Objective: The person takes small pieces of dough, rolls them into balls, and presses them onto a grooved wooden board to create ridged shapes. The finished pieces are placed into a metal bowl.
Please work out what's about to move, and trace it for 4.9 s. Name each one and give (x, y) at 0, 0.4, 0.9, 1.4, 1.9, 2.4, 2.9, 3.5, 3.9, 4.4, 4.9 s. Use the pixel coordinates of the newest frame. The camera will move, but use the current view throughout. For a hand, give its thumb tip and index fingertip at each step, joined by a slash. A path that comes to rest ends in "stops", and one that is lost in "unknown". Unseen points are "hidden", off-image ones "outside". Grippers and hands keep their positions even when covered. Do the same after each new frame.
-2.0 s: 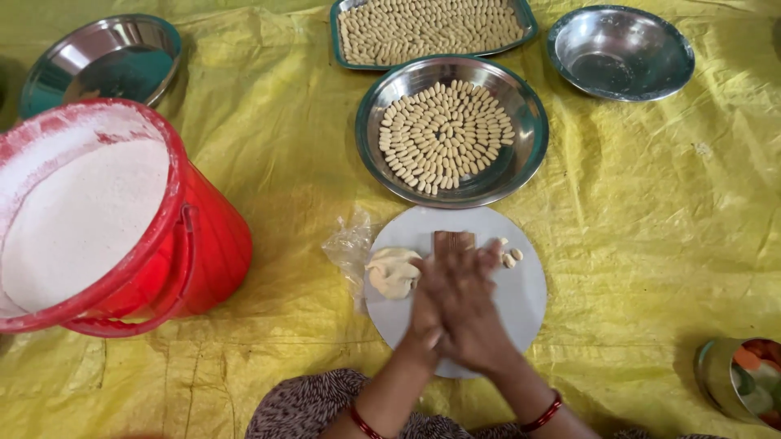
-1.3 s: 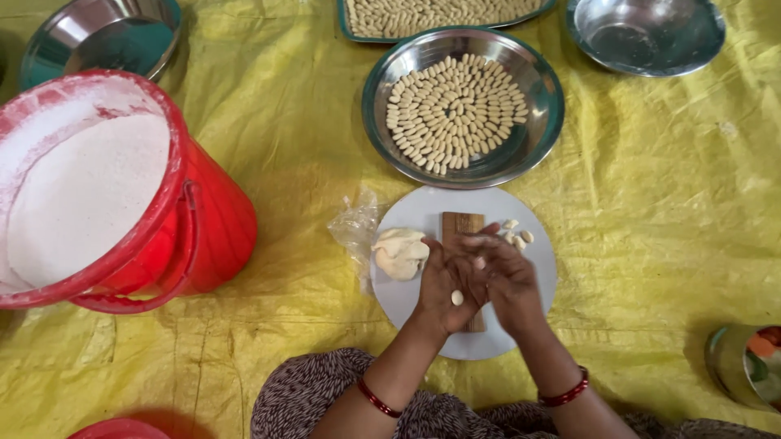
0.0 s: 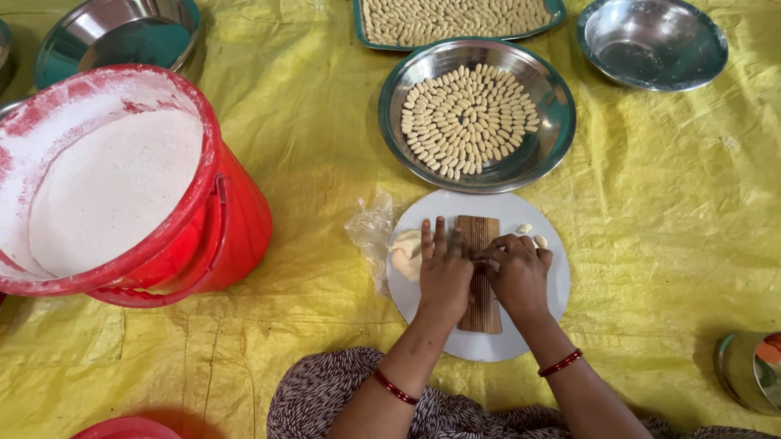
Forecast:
left hand: (463, 296)/(469, 263) (459, 275)/(463, 254) (451, 279)/(450, 259) (447, 278)/(447, 263) (441, 283)/(441, 237) (444, 278)/(446, 264) (491, 291)/(488, 265) (432, 230)/(493, 215) (478, 244)/(541, 242) (467, 241)/(521, 224) (487, 251)/(539, 243)
right hand: (484, 266)/(481, 258) (474, 250)/(480, 235) (469, 230)/(473, 226) (478, 162)/(488, 158) (467, 163)/(475, 159) (497, 167)/(508, 167) (543, 269)/(538, 245) (466, 305)/(471, 248) (453, 333)/(457, 264) (475, 298)/(467, 240) (471, 296)/(488, 227)

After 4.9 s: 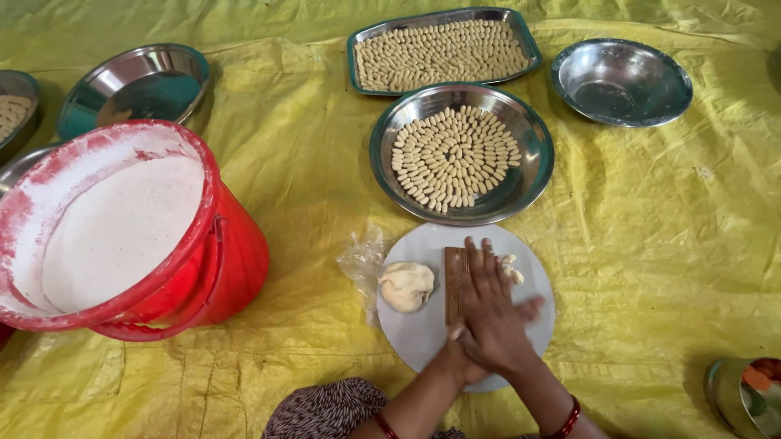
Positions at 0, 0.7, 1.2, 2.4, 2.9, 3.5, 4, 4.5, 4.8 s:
small dough piece: hidden hidden (444, 309) hidden hidden hidden (448, 311) (482, 284) (452, 287)
left hand: (458, 283)/(507, 274) (439, 274)/(481, 295) (408, 253)/(471, 239) (433, 265)/(466, 242) (465, 276)/(507, 265) (451, 286)/(494, 303) (413, 259)/(467, 242) (451, 292)/(431, 259) (434, 328)/(438, 294)
right hand: (438, 325)/(451, 261) (441, 350)/(423, 288) (459, 324)/(452, 299) (429, 331)/(439, 272) (440, 330)/(459, 262) (422, 348)/(418, 297) (459, 325)/(457, 303) (479, 287)/(483, 279) (448, 290)/(448, 281)

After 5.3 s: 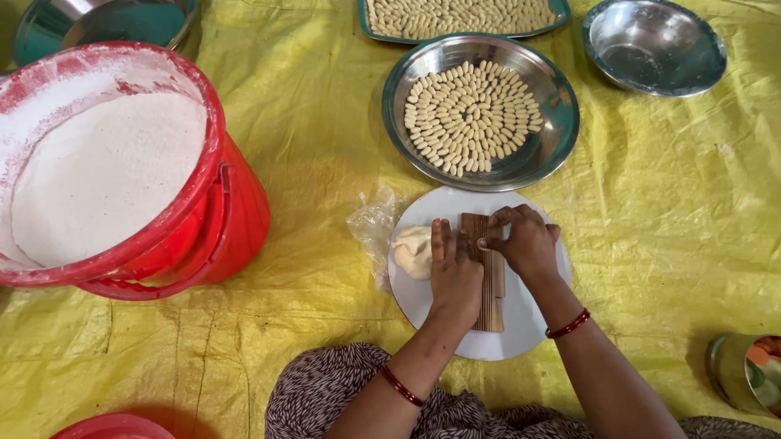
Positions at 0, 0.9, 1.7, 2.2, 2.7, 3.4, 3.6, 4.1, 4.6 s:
small dough piece: hidden hidden hidden hidden hidden (555, 328) (545, 347) (530, 286) hidden
small dough piece: hidden hidden hidden hidden hidden hidden hidden (552, 293) (559, 242)
left hand: (467, 285)/(466, 262) (466, 282)/(463, 268) (464, 282)/(458, 268) (461, 282)/(454, 251) (465, 288)/(461, 256) (549, 350)/(535, 328) (536, 340)/(533, 332) (525, 291)/(519, 266) (491, 252)/(509, 239)
right hand: (481, 243)/(494, 224) (505, 169)/(511, 165) (494, 161)/(499, 150) (484, 152)/(490, 148) (533, 261)/(539, 239) (558, 336)/(557, 323) (541, 355)/(538, 347) (540, 300)/(536, 286) (568, 266)/(567, 242)

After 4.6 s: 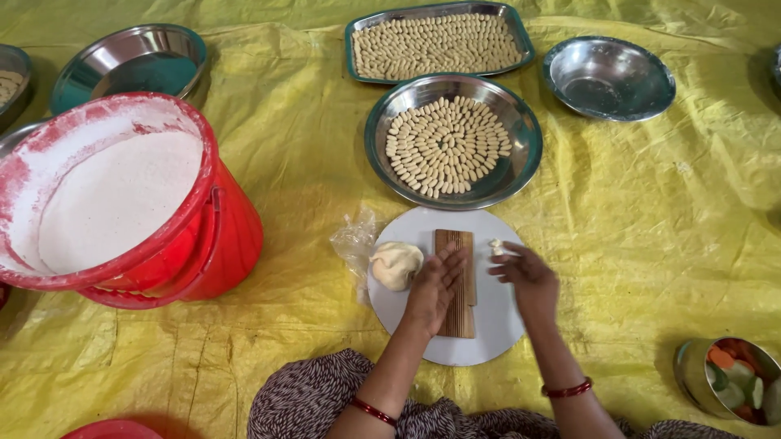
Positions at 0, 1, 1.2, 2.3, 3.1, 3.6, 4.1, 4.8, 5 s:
small dough piece: hidden hidden hidden hidden (448, 308) (431, 297) (474, 265) (442, 266) (440, 262)
left hand: (434, 254)/(455, 244) (428, 267)/(476, 250) (443, 273)/(491, 255) (420, 260)/(468, 239) (412, 253)/(467, 247) (393, 241)/(429, 226) (454, 283)/(445, 253) (431, 303)/(431, 285) (427, 299)/(432, 288)
right hand: (504, 265)/(503, 245) (416, 342)/(422, 279) (445, 293)/(443, 244) (419, 325)/(419, 264) (479, 283)/(448, 247) (438, 301)/(438, 285) (474, 266)/(475, 258) (441, 264)/(444, 257) (440, 264)/(448, 247)

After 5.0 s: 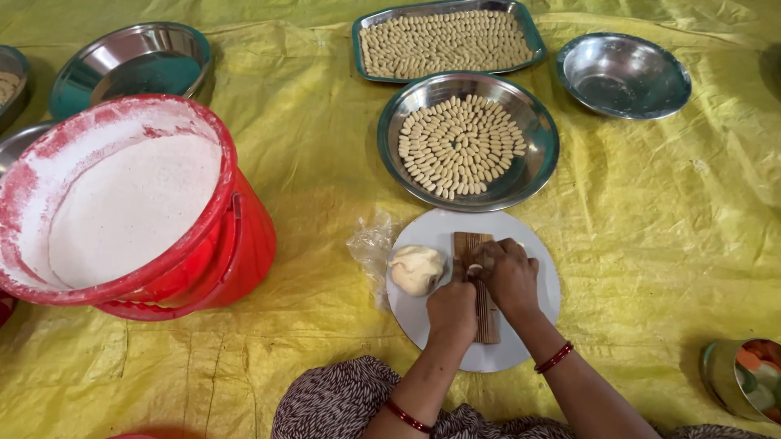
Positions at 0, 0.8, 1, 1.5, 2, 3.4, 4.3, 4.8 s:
small dough piece: (473, 270) (470, 234) (474, 216) (483, 177) hidden hidden hidden hidden
left hand: (461, 307)/(464, 296) (461, 297)/(467, 296) (459, 299)/(463, 298) (456, 307)/(460, 299) (454, 308)/(457, 297) (493, 289)/(492, 282) (490, 275)/(518, 251) (469, 305)/(481, 247)
right hand: (474, 272)/(481, 253) (473, 235)/(476, 226) (487, 178)/(494, 173) (475, 176)/(481, 170) (479, 177)/(479, 176) (531, 290)/(538, 268) (449, 332)/(448, 275) (451, 333)/(446, 272)

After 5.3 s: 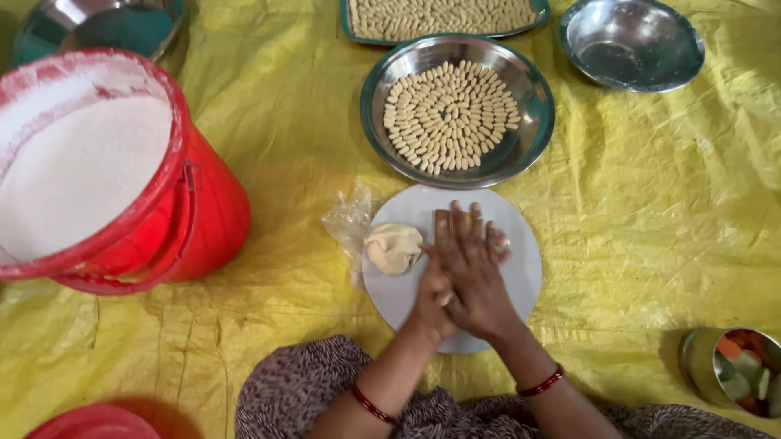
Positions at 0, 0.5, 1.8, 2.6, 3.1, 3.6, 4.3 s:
small dough piece: (444, 298) hidden (425, 279) (454, 256) (442, 248) (443, 223) (467, 153)
left hand: (430, 253)/(451, 219) (410, 250)/(465, 231) (384, 222)/(446, 201) (437, 300)/(432, 273) (428, 293)/(431, 289) (426, 296)/(428, 285) (423, 289)/(426, 276)
right hand: (430, 276)/(438, 219) (417, 292)/(441, 230) (439, 291)/(431, 268) (453, 259)/(458, 250) (442, 253)/(454, 221) (444, 219)/(457, 190) (466, 151)/(473, 145)

